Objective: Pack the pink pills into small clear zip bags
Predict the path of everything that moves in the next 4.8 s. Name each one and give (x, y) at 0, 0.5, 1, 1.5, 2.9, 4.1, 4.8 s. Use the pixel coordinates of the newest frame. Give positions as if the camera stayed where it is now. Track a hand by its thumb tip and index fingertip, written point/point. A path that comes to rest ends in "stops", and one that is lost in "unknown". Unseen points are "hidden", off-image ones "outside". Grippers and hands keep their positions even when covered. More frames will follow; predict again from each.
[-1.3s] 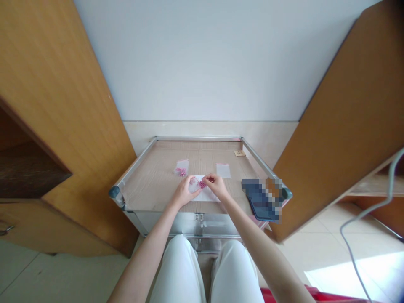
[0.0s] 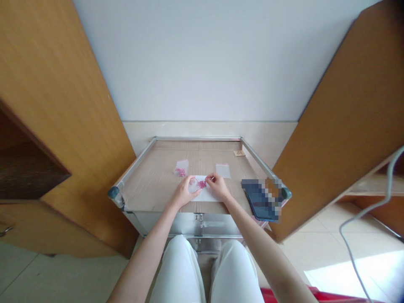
left hand: (199, 190)/(196, 179) (199, 189)/(196, 179) (200, 190)/(196, 179) (200, 190)/(196, 179) (200, 190)/(196, 179) (201, 185)/(193, 171) (199, 177)/(199, 178)
right hand: (208, 179)/(207, 180) (201, 183)/(198, 185) (210, 178)/(207, 179) (210, 183)/(204, 179) (208, 180)/(206, 180) (199, 180)/(199, 177) (203, 178)/(204, 182)

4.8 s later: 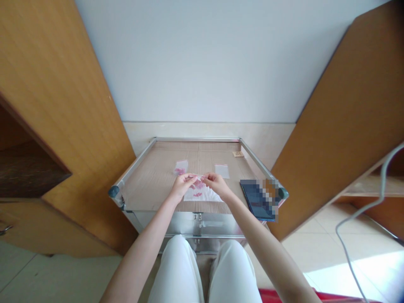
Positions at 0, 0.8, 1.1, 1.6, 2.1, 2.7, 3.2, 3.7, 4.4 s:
clear zip bag with pink pills: (197, 188) (200, 188) (201, 189) (201, 185) (202, 184) (200, 182) (196, 183) (176, 164) (182, 166)
left hand: (197, 177)/(198, 178) (200, 178)/(200, 180) (201, 180)/(200, 181) (200, 178)/(199, 180) (197, 177)/(197, 179) (194, 178)/(190, 168) (204, 185)/(193, 170) (181, 162)/(173, 156) (189, 160)/(181, 159)
right hand: (202, 178)/(203, 182) (201, 179)/(202, 181) (202, 180)/(202, 182) (207, 177)/(206, 179) (209, 176)/(208, 179) (210, 174)/(208, 176) (204, 177)/(200, 175) (216, 181)/(212, 179) (214, 185)/(210, 183)

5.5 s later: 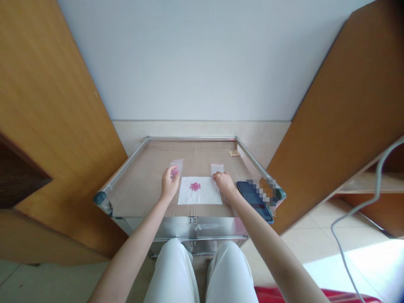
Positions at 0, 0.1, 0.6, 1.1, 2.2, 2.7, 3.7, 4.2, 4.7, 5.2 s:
small clear zip bag: (218, 169) (218, 169) (216, 168) (225, 164) (193, 195) (188, 201) (191, 196) (190, 196) (189, 194) (185, 188)
left hand: (177, 173)/(177, 168) (179, 176)/(179, 171) (180, 181)/(181, 176) (182, 178)/(184, 178) (193, 186)/(192, 189) (193, 190)/(191, 196) (200, 202)/(197, 183) (200, 202)/(197, 180) (196, 199)/(194, 180) (194, 192)/(189, 178)
right hand: (216, 179)/(215, 180) (217, 178)/(215, 180) (220, 173)/(218, 174) (231, 158)/(229, 158) (200, 183)/(199, 189) (197, 193)/(196, 195) (196, 193)/(195, 191) (194, 193)/(190, 186) (193, 193)/(189, 182) (201, 182)/(200, 181)

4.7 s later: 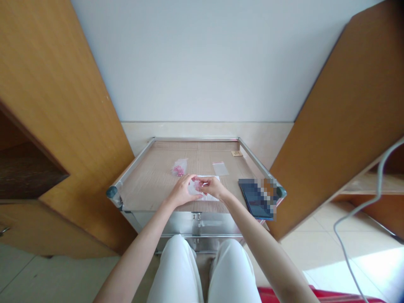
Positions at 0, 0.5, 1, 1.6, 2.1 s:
right hand: (198, 189)/(193, 179) (205, 180)/(203, 179) (204, 185)/(203, 186) (202, 180)/(202, 181) (205, 180)/(201, 179)

